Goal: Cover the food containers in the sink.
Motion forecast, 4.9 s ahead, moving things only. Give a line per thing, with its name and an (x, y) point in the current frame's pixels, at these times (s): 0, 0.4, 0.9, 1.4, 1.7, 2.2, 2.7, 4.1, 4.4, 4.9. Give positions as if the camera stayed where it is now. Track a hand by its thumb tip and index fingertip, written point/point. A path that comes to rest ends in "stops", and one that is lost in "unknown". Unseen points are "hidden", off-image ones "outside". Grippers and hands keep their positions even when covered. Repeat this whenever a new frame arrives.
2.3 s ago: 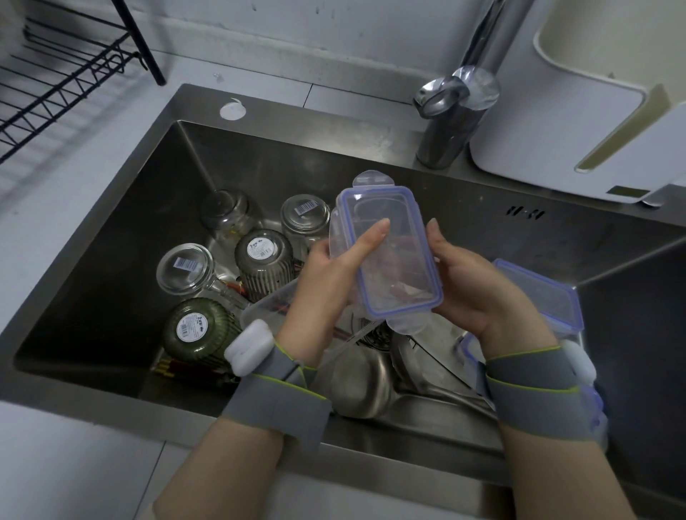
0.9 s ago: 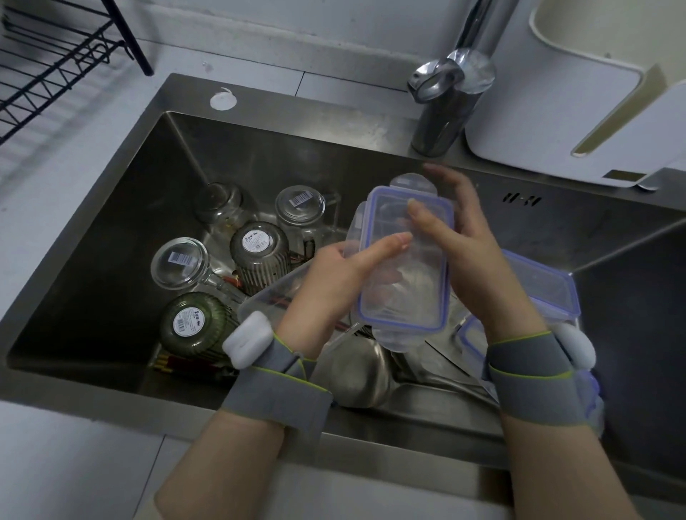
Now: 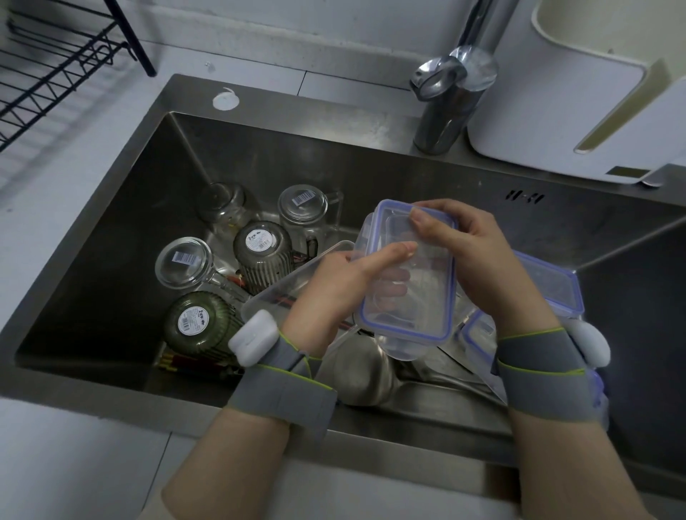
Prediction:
small clear container with blue-rimmed lid: (407, 272) (414, 256) (416, 257) (430, 231) (428, 231) (421, 220) (387, 224) (471, 247) (470, 252) (466, 256)
large clear plastic container: (305, 295) (305, 295) (305, 295) (305, 295) (305, 295) (305, 295) (305, 295) (321, 301) (328, 293) (417, 289)
large blue-rimmed lid: (531, 367) (531, 367) (531, 367) (531, 367) (531, 367) (531, 367) (531, 367) (531, 367) (531, 367) (521, 349)
left hand: (414, 247)/(409, 257) (372, 213)/(406, 242) (385, 210)/(393, 251) (411, 234)/(398, 232) (402, 233)/(387, 225) (380, 219)/(373, 214) (364, 218)/(350, 221) (338, 328)/(342, 321) (352, 314)/(353, 310) (379, 256)/(374, 265)
right hand: (412, 211)/(403, 210) (424, 192)/(417, 194) (429, 189)/(407, 205) (471, 195)/(440, 205) (467, 197)/(432, 208) (460, 196)/(430, 220) (419, 207)/(415, 227) (494, 252)/(508, 211) (474, 243)/(520, 228) (455, 377)/(506, 303)

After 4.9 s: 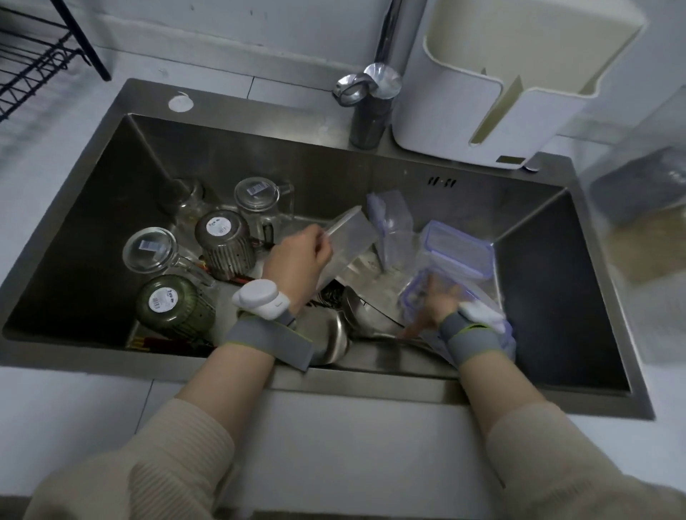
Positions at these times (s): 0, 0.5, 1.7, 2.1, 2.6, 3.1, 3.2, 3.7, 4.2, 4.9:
large clear plastic container: (338, 244) (355, 252) (336, 243) (365, 255) (379, 248) (374, 255) (374, 256) (374, 258) (378, 249) (383, 245)
large blue-rimmed lid: (450, 309) (464, 280) (374, 228) (381, 234) (384, 240) (370, 247) (369, 248) (367, 250) (367, 238) (371, 234)
left hand: (326, 235)/(323, 243) (355, 268)/(333, 247) (341, 279)/(366, 277) (312, 252)/(331, 252) (333, 237)/(304, 220) (315, 230)/(295, 228) (312, 228)/(292, 231) (330, 236)/(307, 244) (317, 213)/(325, 224) (323, 216)/(325, 226)
right hand: (397, 335)/(437, 273) (429, 277)/(437, 273) (367, 235)/(368, 241) (357, 258)/(353, 252) (341, 271)/(342, 262) (431, 233)/(434, 253) (423, 234)/(427, 257) (407, 240)/(413, 257) (415, 223)/(401, 236) (437, 222)/(421, 229)

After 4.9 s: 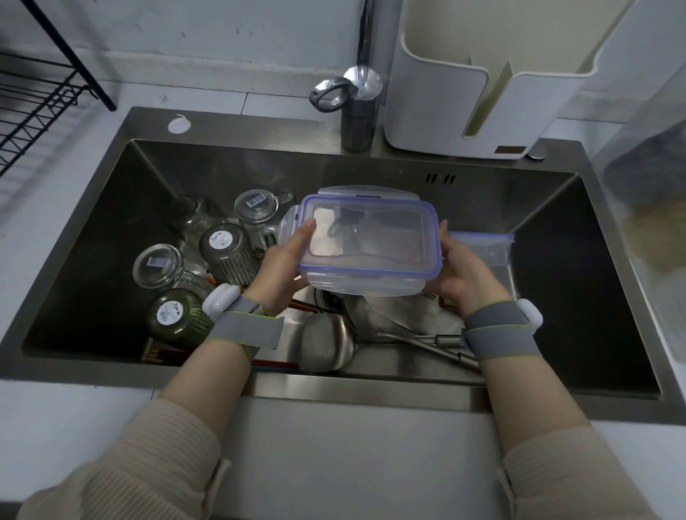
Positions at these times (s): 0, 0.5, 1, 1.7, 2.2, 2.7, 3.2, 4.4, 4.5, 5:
large clear plastic container: (369, 247) (369, 247) (363, 251) (363, 254) (354, 249) (353, 244) (358, 244) (342, 254) stops
large blue-rimmed lid: (369, 236) (369, 236) (363, 240) (363, 244) (356, 236) (356, 229) (362, 228) (341, 249) (343, 251) (344, 256)
left hand: (315, 221)/(321, 231) (315, 223)/(323, 234) (283, 211)/(313, 222) (300, 231)/(321, 233) (311, 215)/(317, 218) (314, 214)/(322, 224) (304, 214)/(325, 225) (310, 216)/(332, 235) (311, 218)/(332, 236) (314, 222)/(330, 236)
right hand: (434, 219)/(418, 228) (434, 219)/(415, 226) (407, 217)/(416, 203) (408, 220)/(410, 206) (403, 228)/(407, 225) (404, 232)/(393, 238) (393, 227)/(375, 239) (386, 233)/(367, 253) (383, 239)/(369, 256) (379, 250)/(369, 265)

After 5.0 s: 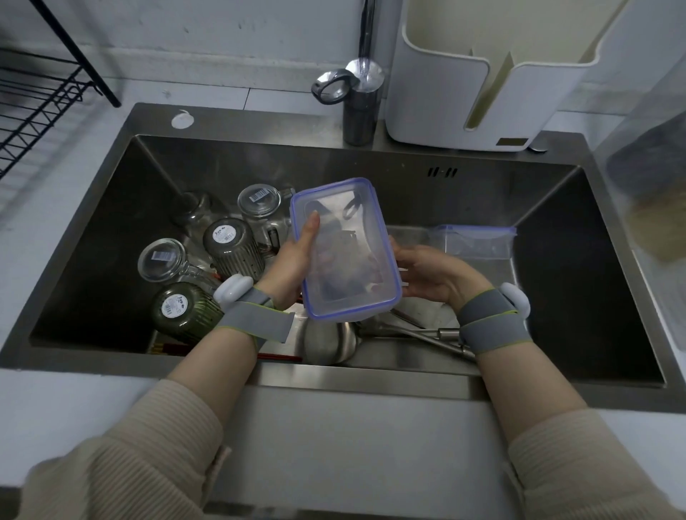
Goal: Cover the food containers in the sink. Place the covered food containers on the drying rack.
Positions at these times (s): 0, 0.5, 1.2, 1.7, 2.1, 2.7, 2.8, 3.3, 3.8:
large clear plastic container: (346, 252) (349, 254) (281, 203) (147, 84) outside outside outside outside outside
large blue-rimmed lid: (346, 249) (349, 250) (279, 195) (135, 63) outside outside outside outside outside
left hand: (317, 215)/(332, 229) (319, 219)/(324, 229) (230, 172)/(243, 198) outside/(65, 120) outside unknown
right hand: (381, 243)/(371, 257) (387, 221)/(362, 255) (337, 182)/(333, 201) outside/(214, 75) outside outside outside outside outside

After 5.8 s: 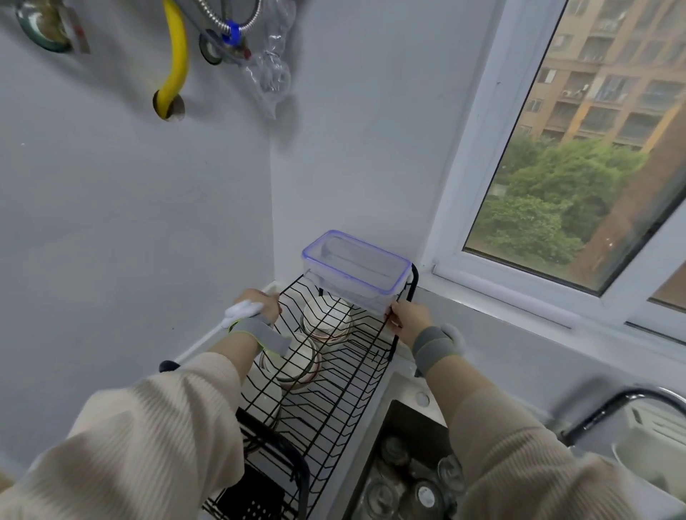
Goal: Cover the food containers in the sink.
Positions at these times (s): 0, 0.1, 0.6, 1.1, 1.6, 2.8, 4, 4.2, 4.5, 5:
left hand: (274, 294)/(271, 307) (271, 291)/(260, 298) (417, 260)/(401, 231) (530, 413)/(524, 380) outside/(510, 497) outside (488, 485)/(463, 495) (447, 488)/(437, 506) (427, 484)/(417, 500) (428, 484)/(417, 497)
right hand: (392, 312)/(390, 303) (394, 310)/(392, 309) (470, 423)/(468, 422) outside outside outside outside outside outside outside

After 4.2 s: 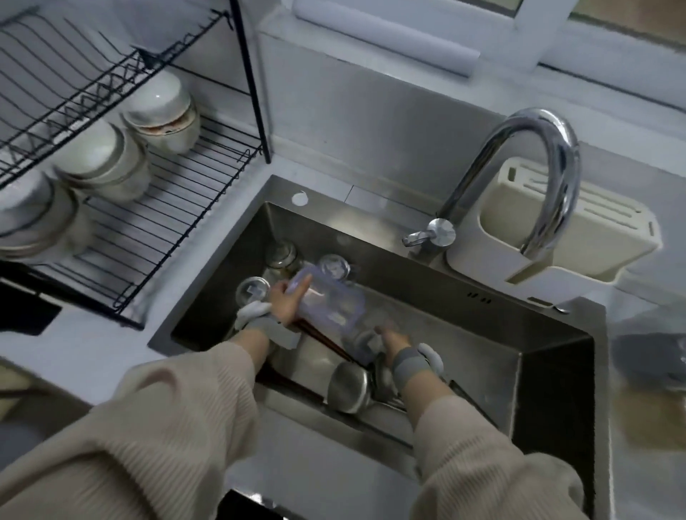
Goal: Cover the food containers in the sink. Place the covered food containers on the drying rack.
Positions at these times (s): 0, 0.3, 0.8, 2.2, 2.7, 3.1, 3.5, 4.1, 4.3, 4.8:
small clear container with blue-rimmed lid: (367, 341) (371, 332) (358, 327) (345, 249) (280, 95) outside outside outside outside outside
small clear container with blue-rimmed lid: (327, 300) (306, 299) (304, 300) (274, 234) (152, 93) (75, 84) (14, 77) outside outside outside
left hand: (313, 275)/(306, 292) (291, 273)/(286, 289) (289, 273)/(286, 287) (247, 192)/(255, 216) (77, 13)/(129, 74) unknown
right hand: (377, 326)/(380, 334) (361, 334)/(371, 341) (360, 328)/(389, 315) (327, 245)/(363, 251) (261, 81)/(318, 98) outside outside outside outside outside/(39, 7)

